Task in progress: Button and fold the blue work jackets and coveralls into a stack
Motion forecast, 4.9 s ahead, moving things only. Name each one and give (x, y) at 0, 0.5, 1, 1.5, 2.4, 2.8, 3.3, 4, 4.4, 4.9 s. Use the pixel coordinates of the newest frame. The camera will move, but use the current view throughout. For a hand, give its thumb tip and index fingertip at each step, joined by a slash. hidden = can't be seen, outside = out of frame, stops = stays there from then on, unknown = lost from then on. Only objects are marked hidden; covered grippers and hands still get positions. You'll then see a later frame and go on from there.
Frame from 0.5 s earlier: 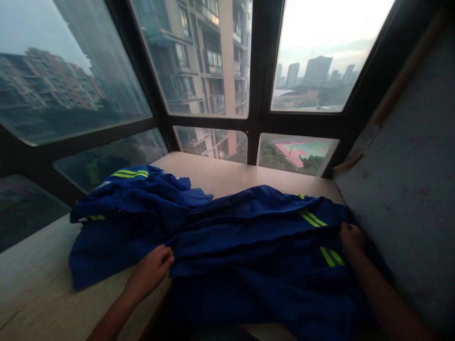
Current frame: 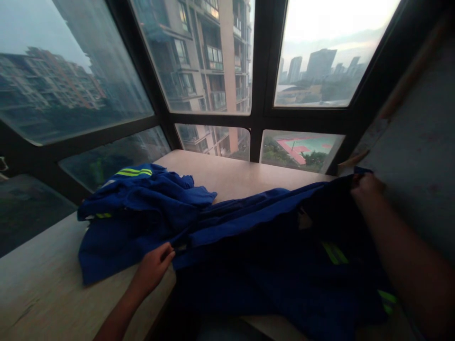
blue work jacket with reflective stripes: (277, 248) (271, 258) (270, 252) (252, 236) (266, 236) hidden hidden (168, 199) stops
left hand: (176, 253)/(170, 261) (211, 237)/(212, 232) (258, 212)/(254, 204) (211, 149)/(207, 149) (263, 234)/(266, 224) unknown

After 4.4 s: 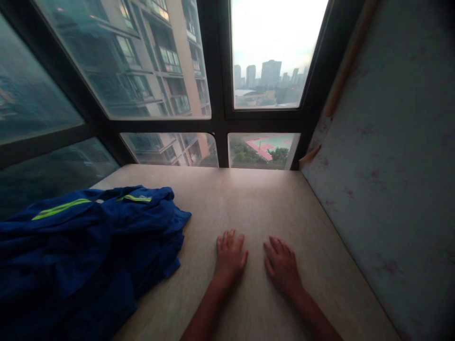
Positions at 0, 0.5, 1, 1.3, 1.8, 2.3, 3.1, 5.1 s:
right hand: (270, 257)/(265, 244) (259, 243)/(258, 232) (259, 243)/(257, 232) (259, 243)/(257, 232) (259, 243)/(258, 233) (259, 243)/(258, 233) (262, 251)/(259, 237) (271, 277)/(263, 262)

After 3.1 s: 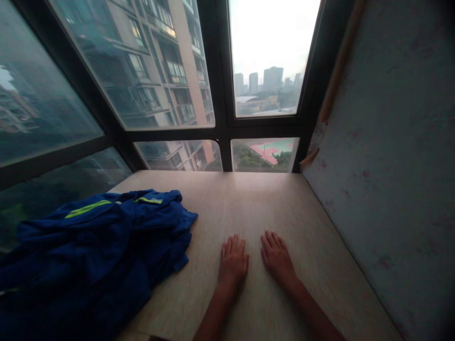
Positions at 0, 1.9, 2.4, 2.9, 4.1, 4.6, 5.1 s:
blue work jacket with reflective stripes: (128, 239) hidden hidden (211, 232) (256, 234) (255, 231) (256, 240)
blue work garment with long reflective stripe: (53, 289) (53, 289) (53, 289) (53, 289) (53, 289) (53, 289) (92, 250)
right hand: (264, 248)/(261, 236) (272, 273)/(265, 258) (233, 248)/(241, 231) (293, 172)/(295, 161) (267, 241)/(272, 225) (272, 230)/(279, 217) (278, 242)/(286, 228)

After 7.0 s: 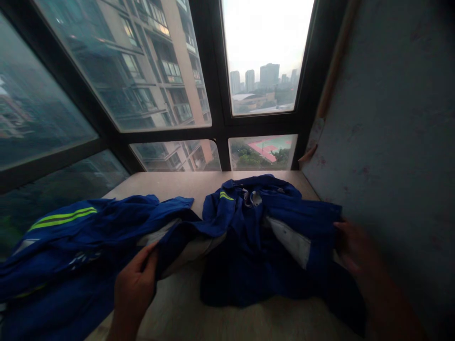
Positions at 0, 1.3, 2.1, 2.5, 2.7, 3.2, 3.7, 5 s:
blue work jacket with reflective stripes: (252, 242) (257, 248) (257, 247) (256, 248) (258, 252) (258, 247) stops
left hand: (157, 250)/(159, 243) (244, 288)/(250, 286) (247, 283)/(246, 272) (250, 258)/(251, 242) (244, 249)/(244, 245) (219, 220)/(220, 215) (250, 266)/(253, 252) (251, 291)/(255, 286)

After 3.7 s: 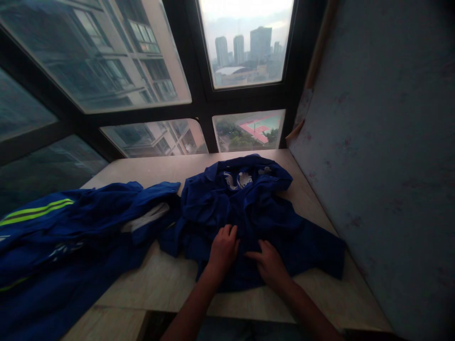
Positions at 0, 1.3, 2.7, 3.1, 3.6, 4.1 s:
left hand: (236, 241)/(239, 228) (236, 262)/(240, 257) (238, 260)/(242, 259) (241, 262)/(246, 259) stops
right hand: (259, 259)/(244, 253) (253, 264)/(247, 262) (255, 263)/(251, 263) stops

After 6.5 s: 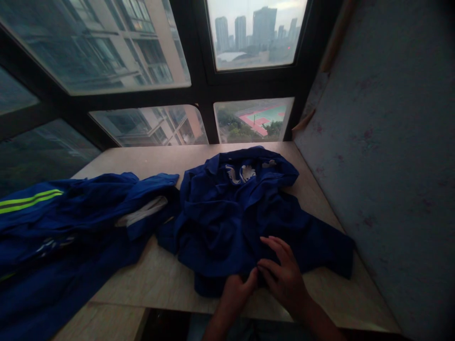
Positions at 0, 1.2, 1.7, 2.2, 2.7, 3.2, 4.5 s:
blue work jacket with reflective stripes: (243, 223) (239, 220) (239, 220) (243, 217) (243, 217) (239, 214) (242, 209)
right hand: (265, 264)/(258, 265) (239, 100)/(235, 103) (241, 142)/(237, 138) (283, 179)/(281, 177) (264, 150)/(267, 148) (261, 158)/(261, 160) (290, 121)/(288, 119)

